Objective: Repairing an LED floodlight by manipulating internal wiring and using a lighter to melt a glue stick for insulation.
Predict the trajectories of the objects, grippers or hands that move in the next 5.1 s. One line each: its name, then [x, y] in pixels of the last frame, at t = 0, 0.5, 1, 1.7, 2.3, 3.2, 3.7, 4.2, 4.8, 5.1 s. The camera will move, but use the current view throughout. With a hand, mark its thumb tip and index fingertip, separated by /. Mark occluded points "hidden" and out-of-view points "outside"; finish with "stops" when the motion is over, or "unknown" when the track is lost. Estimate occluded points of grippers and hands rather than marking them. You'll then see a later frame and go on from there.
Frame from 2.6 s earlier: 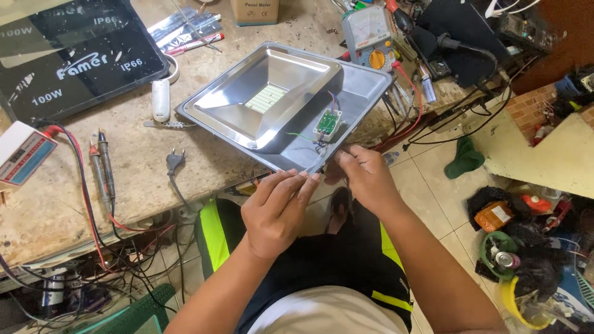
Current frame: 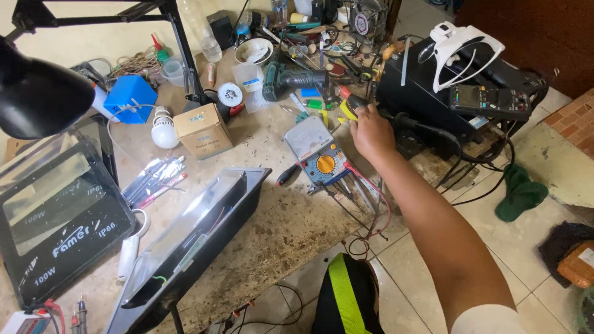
open grey LED floodlight housing with reflector: hidden hidden [234, 248] [235, 252] [225, 270] [225, 270] [225, 270] [221, 271] [202, 283] [201, 283]
yellow-handled wire stripper: [351, 109] [358, 108] [406, 188] outside outside outside [388, 318] outside outside outside
right hand: [353, 123]/[358, 116] [361, 118]/[371, 109] [425, 201]/[402, 193] outside/[334, 320] outside outside/[411, 328] outside/[384, 315] outside outside/[335, 325] outside/[314, 323]

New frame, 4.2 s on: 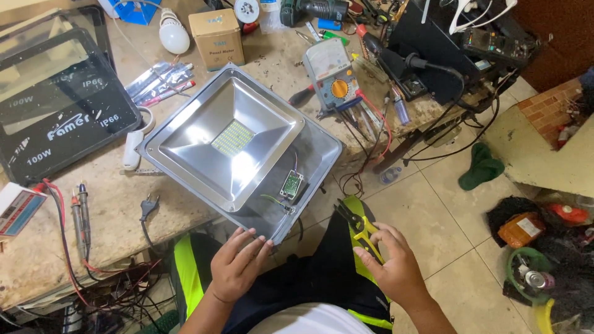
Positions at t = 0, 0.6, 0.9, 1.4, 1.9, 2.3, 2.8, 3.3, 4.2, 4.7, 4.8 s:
open grey LED floodlight housing with reflector: [241, 153] [233, 146] [232, 147] [221, 137] [215, 141] [213, 141] [213, 142] [212, 142] [204, 132] [210, 125] [209, 125]
yellow-handled wire stripper: [362, 232] [340, 213] [320, 211] [316, 189] [319, 189] [318, 188] [317, 192] [321, 193] [363, 208] [321, 179] [321, 177]
left hand: [268, 248]/[270, 242] [234, 210]/[235, 205] [240, 209]/[238, 207] [227, 189]/[223, 188] [230, 192]/[227, 191] [232, 190]/[230, 189] [237, 193]/[240, 193] [241, 197]/[242, 194] [219, 175]/[217, 176] [230, 167]/[226, 165] [230, 167]/[227, 165]
right hand: [359, 250]/[371, 249] [332, 235]/[347, 195] [313, 233]/[328, 194] [310, 216]/[324, 171] [315, 215]/[332, 170] [313, 214]/[329, 170] [312, 210]/[324, 176] [313, 210]/[328, 179] [350, 223]/[369, 194] [319, 202]/[325, 161] [318, 201]/[326, 158]

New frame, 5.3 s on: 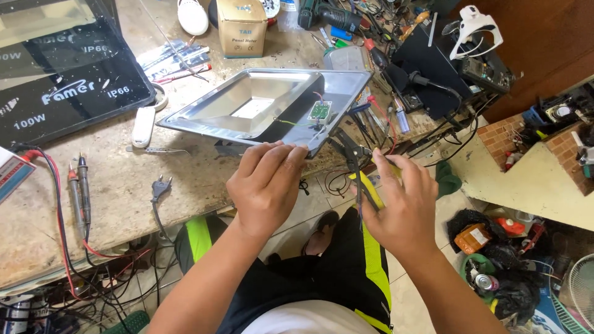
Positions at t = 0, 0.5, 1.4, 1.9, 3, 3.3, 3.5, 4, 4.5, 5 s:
open grey LED floodlight housing with reflector: [265, 110] [263, 111] [257, 114] [258, 113] [273, 130] [284, 117] [284, 118] [263, 125] stops
yellow-handled wire stripper: [366, 165] [367, 166] [363, 173] [367, 173] [409, 125] [395, 80] [381, 48] [362, 54] [365, 58] [371, 64]
left hand: [303, 151]/[305, 151] [303, 150]/[304, 153] [299, 152]/[300, 161] [303, 156]/[302, 162] [257, 204]/[258, 196] [248, 189]/[253, 182] [259, 202]/[260, 196] [221, 232]/[232, 211] [279, 219]/[265, 180] [267, 214]/[244, 191]
right hand: [359, 191]/[376, 152] [367, 192]/[377, 151] [360, 194]/[372, 155] [363, 196]/[372, 159] [398, 133]/[412, 123] [393, 67]/[390, 70] [379, 32]/[376, 43] [348, 47]/[350, 47] [353, 57]/[353, 50] [374, 80]/[379, 67]

